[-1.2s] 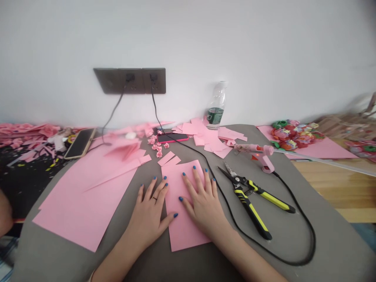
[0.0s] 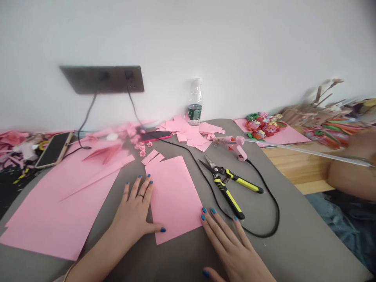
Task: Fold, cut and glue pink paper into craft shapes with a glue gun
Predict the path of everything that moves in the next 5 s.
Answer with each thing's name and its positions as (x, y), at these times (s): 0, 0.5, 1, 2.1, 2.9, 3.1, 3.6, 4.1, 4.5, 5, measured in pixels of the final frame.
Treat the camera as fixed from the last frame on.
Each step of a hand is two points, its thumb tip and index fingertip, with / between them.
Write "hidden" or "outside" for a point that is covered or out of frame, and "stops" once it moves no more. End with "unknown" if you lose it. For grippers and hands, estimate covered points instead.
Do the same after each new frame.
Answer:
pink paper sheet with a center crease: (176, 197) (177, 198) (176, 198) (192, 215) (194, 215) (192, 221) (178, 207) (181, 204) (180, 216) (177, 219)
left hand: (160, 222)/(153, 186) (161, 228)/(154, 185) (157, 228)/(152, 185) (154, 210)/(156, 189) (164, 210)/(160, 196) (183, 217)/(181, 219) (144, 205)/(162, 188) (173, 218)/(178, 203) (179, 214)/(184, 197) (166, 207)/(174, 190)
right hand: (204, 254)/(200, 218) (172, 178)/(177, 161) (186, 202)/(186, 180) (184, 204)/(177, 187) (187, 200)/(178, 184) (187, 201)/(178, 186) (193, 212)/(185, 185) (229, 200)/(217, 188) (222, 190)/(209, 184) (208, 212)/(182, 200)

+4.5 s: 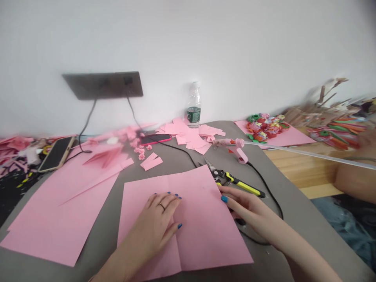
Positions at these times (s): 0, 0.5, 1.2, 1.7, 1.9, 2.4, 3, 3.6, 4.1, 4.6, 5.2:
pink paper sheet with a center crease: (179, 221) (175, 224) (175, 228) stops
left hand: (177, 219)/(182, 202) (165, 212)/(172, 194) (166, 205)/(173, 185) (166, 206)/(173, 188) (166, 206)/(174, 188) (172, 212)/(172, 187) (174, 217)/(174, 188) (174, 223)/(175, 189) (170, 201)/(175, 191) stops
right hand: (220, 195)/(208, 189) (208, 217)/(181, 205) (204, 227)/(180, 217) (203, 228)/(180, 217) (203, 228)/(180, 217) (201, 229)/(178, 219) (200, 229)/(179, 220) (200, 230)/(179, 221) (191, 236)/(179, 220) (182, 214)/(174, 195) (239, 256)/(219, 229)

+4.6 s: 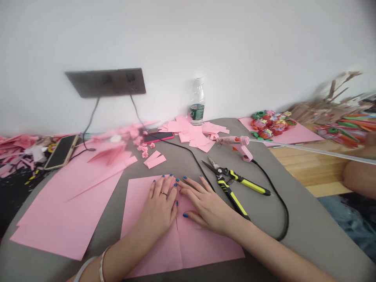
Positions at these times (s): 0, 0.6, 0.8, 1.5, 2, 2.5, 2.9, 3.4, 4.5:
left hand: (172, 199)/(177, 186) (173, 200)/(176, 188) (181, 207)/(176, 187) (137, 196)/(128, 180) (130, 196)/(124, 183) (136, 187)/(128, 187) (140, 200)/(141, 182) (152, 225)/(175, 209) (164, 232)/(177, 212)
right hand: (186, 211)/(178, 193) (244, 253)/(224, 226) (250, 247)/(233, 232) (183, 199)/(170, 188) (182, 199)/(170, 189) (183, 199)/(169, 189) (183, 199)/(170, 189) (183, 198)/(169, 185) (180, 200)/(169, 187)

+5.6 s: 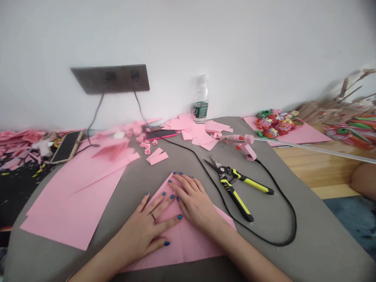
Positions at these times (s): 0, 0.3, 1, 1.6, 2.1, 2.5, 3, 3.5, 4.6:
left hand: (166, 232)/(181, 217) (165, 232)/(182, 217) (166, 233)/(181, 217) (165, 233)/(181, 217) (161, 224)/(174, 201) (165, 224)/(175, 200) (161, 198)/(173, 190) (165, 201)/(171, 184) (166, 216)/(178, 193)
right hand: (181, 196)/(170, 183) (178, 192)/(169, 179) (177, 188)/(170, 175) (178, 187)/(171, 174) (178, 186)/(170, 175) (177, 186)/(170, 174) (176, 187)/(171, 176) (175, 186)/(171, 175) (182, 194)/(172, 180)

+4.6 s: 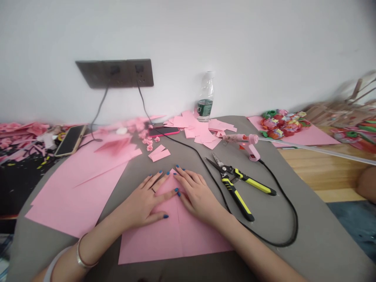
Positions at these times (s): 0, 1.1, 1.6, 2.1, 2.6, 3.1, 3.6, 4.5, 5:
left hand: (166, 212)/(179, 190) (168, 214)/(179, 190) (167, 214)/(175, 187) (164, 188)/(170, 187) (164, 190)/(171, 187) (149, 207)/(158, 191) (116, 230)/(127, 224) (171, 211)/(184, 196) (175, 211)/(182, 189)
right hand: (183, 191)/(173, 177) (180, 190)/(171, 174) (180, 189)/(171, 174) (179, 188)/(172, 172) (177, 186)/(172, 171) (178, 186)/(172, 171) (179, 186)/(171, 171) (214, 211)/(214, 205) (221, 196)/(218, 200)

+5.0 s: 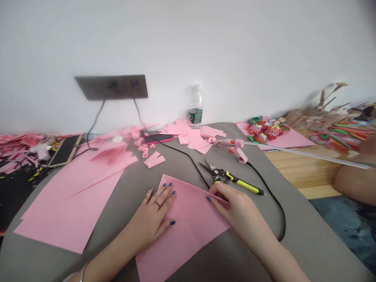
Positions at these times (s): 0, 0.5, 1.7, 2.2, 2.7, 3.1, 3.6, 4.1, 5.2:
left hand: (172, 216)/(177, 194) (168, 194)/(173, 182) (168, 189)/(174, 176) (166, 171)/(171, 174) (167, 171)/(169, 175) (166, 169)/(169, 172) (163, 170)/(168, 174) (161, 181)/(170, 173) (174, 197)/(172, 176)
right hand: (214, 198)/(212, 202) (212, 221)/(188, 198) (204, 229)/(184, 207) (210, 213)/(190, 195) (215, 215)/(189, 197) (215, 215)/(189, 196) (213, 232)/(184, 204) (198, 232)/(182, 208) (202, 233)/(181, 209)

